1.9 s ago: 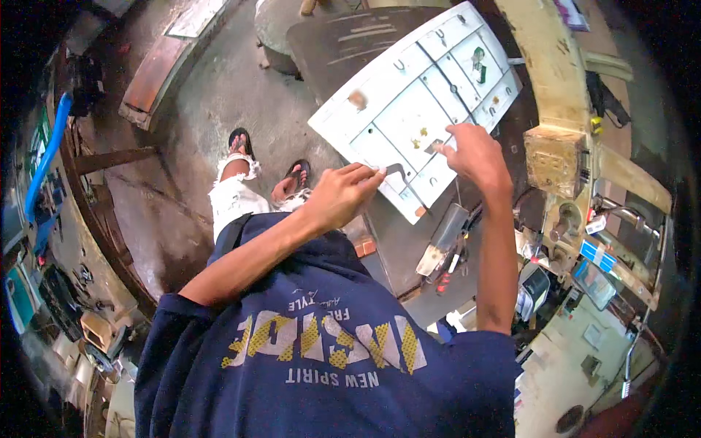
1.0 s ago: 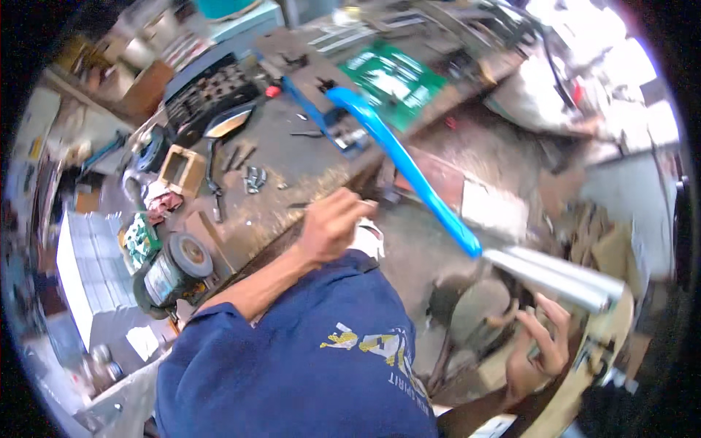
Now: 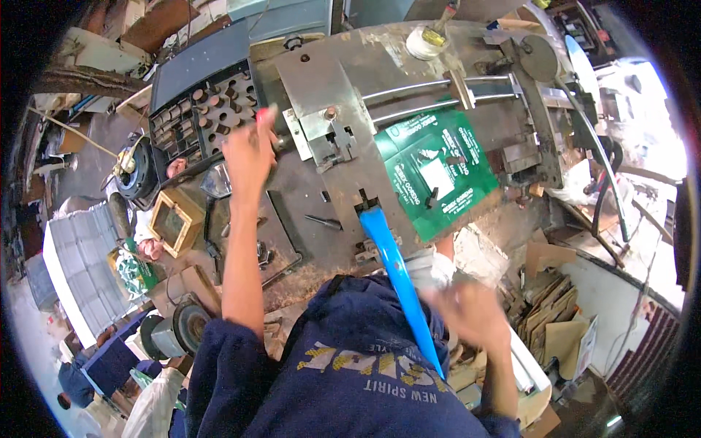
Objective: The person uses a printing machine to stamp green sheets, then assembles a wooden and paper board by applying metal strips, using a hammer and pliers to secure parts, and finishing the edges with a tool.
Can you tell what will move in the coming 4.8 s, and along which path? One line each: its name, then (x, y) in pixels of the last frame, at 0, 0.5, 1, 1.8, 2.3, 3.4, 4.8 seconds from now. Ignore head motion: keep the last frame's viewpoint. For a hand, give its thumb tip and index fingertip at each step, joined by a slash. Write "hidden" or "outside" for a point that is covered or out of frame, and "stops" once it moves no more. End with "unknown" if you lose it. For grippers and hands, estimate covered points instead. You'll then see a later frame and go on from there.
cylindrical steel die pin: (330, 114) (335, 108) (300, 92) hidden hidden hidden hidden
cylindrical steel die pin: hidden hidden hidden hidden (225, 263) (333, 112) (336, 109)
small steel die block: (343, 140) (354, 120) (441, 179) (414, 173) stops
small steel die block: hidden hidden hidden (364, 133) (350, 135) stops
left hand: (272, 115)/(272, 143) (328, 122)/(334, 105) (284, 77)/(295, 73) (222, 247)/(213, 250) (227, 257)/(214, 256) (327, 110)/(368, 104) (294, 266)/(290, 261)
right hand: (427, 297)/(452, 308) (349, 122)/(369, 118) (432, 179)/(448, 177) (357, 122)/(372, 121) (348, 132)/(373, 128) (435, 189)/(438, 181) (437, 295)/(431, 306)

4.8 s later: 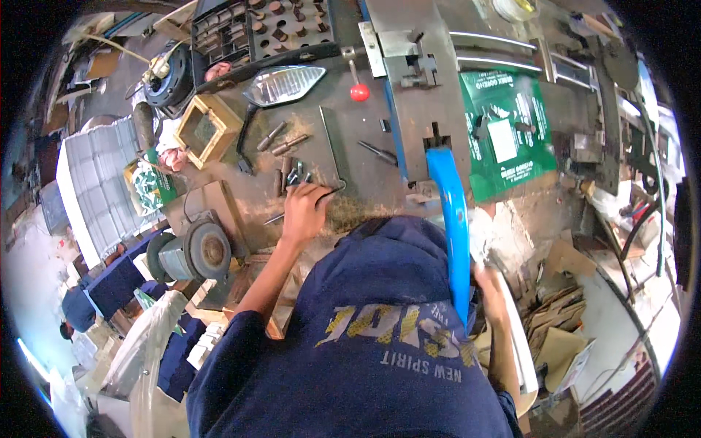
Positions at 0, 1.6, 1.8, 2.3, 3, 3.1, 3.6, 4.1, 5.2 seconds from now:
long dark steel strip: (341, 186) (421, 40) (420, 44) (418, 41) (417, 44) (418, 42) (422, 40) (420, 39) (414, 42)
blue bender lever: (457, 230) (445, 232) (443, 233) (441, 233) (439, 238) (438, 239) (437, 232) stops
left hand: (330, 201)/(326, 194) (391, 40)/(400, 36) (391, 43)/(400, 38) (387, 42)/(398, 36) (384, 48)/(400, 40) (384, 49)/(400, 43) (394, 55)/(403, 51) (396, 55)/(400, 43) (394, 54)/(395, 44)
right hand: (478, 263)/(466, 273) (440, 292)/(450, 290) (438, 293)/(450, 289) (433, 289)/(440, 291) (446, 301)/(444, 304) (442, 299)/(443, 299) (436, 295)/(439, 292) (442, 293)/(445, 289) (441, 285)/(439, 282)

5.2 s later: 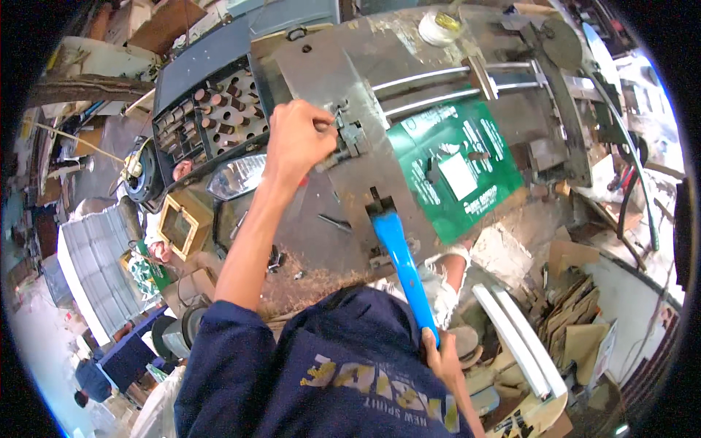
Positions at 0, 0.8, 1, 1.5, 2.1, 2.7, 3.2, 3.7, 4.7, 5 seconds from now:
long dark steel strip: (340, 112) (508, 318) (501, 390) outside (354, 434) (343, 430) (343, 430) (342, 430) (340, 431) (348, 424)
blue bender lever: (409, 279) (388, 433) stops
left hand: (326, 127)/(327, 115) (486, 329)/(489, 312) (482, 383)/(487, 374) outside (362, 434)/(363, 434) (353, 423)/(352, 428) (353, 423)/(351, 429) (352, 423)/(351, 429) (351, 423)/(350, 428) (357, 424)/(356, 426)
right hand: (423, 333)/(424, 329) (509, 378)/(544, 387) (502, 405)/(514, 401) outside (345, 435)/(346, 435) (331, 432)/(338, 433) (328, 431)/(337, 433) (329, 432)/(337, 434) (325, 433)/(334, 437) outside

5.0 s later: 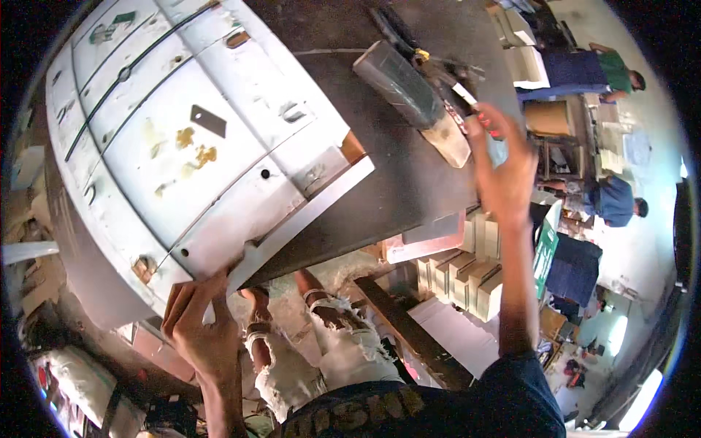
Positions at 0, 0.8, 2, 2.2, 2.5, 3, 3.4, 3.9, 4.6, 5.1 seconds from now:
long dark steel strip: (250, 252) (289, 255) (343, 298) (343, 300) (345, 299) (339, 299) (338, 293) (266, 237) stops
red-handled pliers: (471, 101) (484, 205) (391, 291) (391, 291) (391, 290) (394, 287) (391, 283) (510, 170) (423, 210) (423, 210)
left hand: (216, 284)/(216, 275) (277, 307)/(270, 288) (329, 346)/(322, 328) (331, 347)/(322, 329) (340, 354)/(320, 339) (326, 346)/(320, 331) (320, 342)/(314, 324) (234, 289)/(238, 262) stops
right hand: (476, 130)/(481, 108) (495, 264)/(484, 188) (428, 319)/(402, 306) (431, 317)/(404, 305) (419, 314)/(403, 301) (422, 314)/(398, 305) (426, 298)/(394, 286) (507, 185)/(503, 173) (327, 212)/(307, 207) (331, 214)/(311, 205)

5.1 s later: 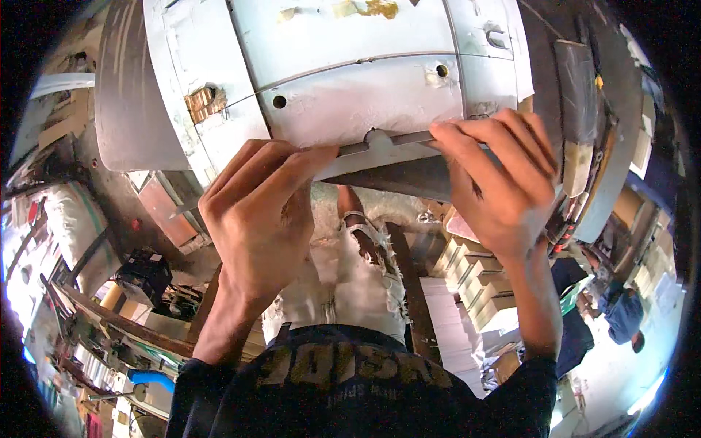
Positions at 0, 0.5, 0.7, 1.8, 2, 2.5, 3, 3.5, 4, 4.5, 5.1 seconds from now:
small flat metal blade with a hole: outside outside outside outside outside outside outside outside (318, 90) (323, 128) (498, 112)
left hand: (298, 178)/(323, 150) (291, 179)/(320, 151) (292, 184)/(317, 153) (301, 179)/(321, 153) (302, 177)/(321, 151) (303, 171)/(314, 142) (284, 181)/(288, 146) (249, 193)/(260, 169) (258, 207)/(268, 176) (272, 204)/(286, 166) (251, 209)/(266, 172)
right hand: (456, 153)/(448, 131) (439, 150)/(444, 134) (425, 152)/(445, 132) (451, 144)/(443, 129) (451, 141)/(442, 123) (452, 138)/(444, 125) (446, 142)/(441, 131) outside (337, 90)/(326, 53) (339, 130)/(339, 108) (517, 112)/(520, 100)

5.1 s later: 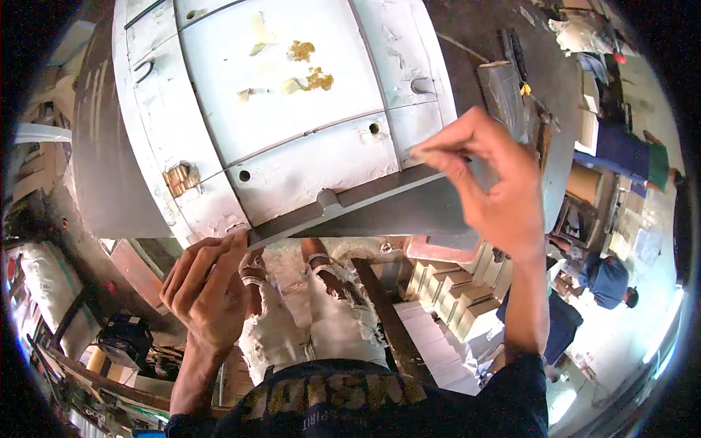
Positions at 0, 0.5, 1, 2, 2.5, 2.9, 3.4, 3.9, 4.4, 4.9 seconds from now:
long dark steel strip: (328, 200) (322, 203) (325, 197) (195, 360) (156, 358) (151, 339) (148, 329) (144, 307) (142, 320) (141, 357)
small flat metal blade with a hole: (419, 154) (383, 169) (371, 177) (390, 136) stops
left hand: (229, 266)/(238, 234) (230, 258)/(234, 239) (226, 247)/(237, 230) (151, 415)/(141, 409) (163, 416)/(165, 410) (150, 402)/(152, 398) (146, 397)/(143, 386) (145, 382)/(131, 371) (151, 389)/(138, 378) (150, 418)/(135, 406)
right hand: (436, 150)/(437, 139) (390, 168)/(393, 155) (386, 181)/(389, 161) unknown

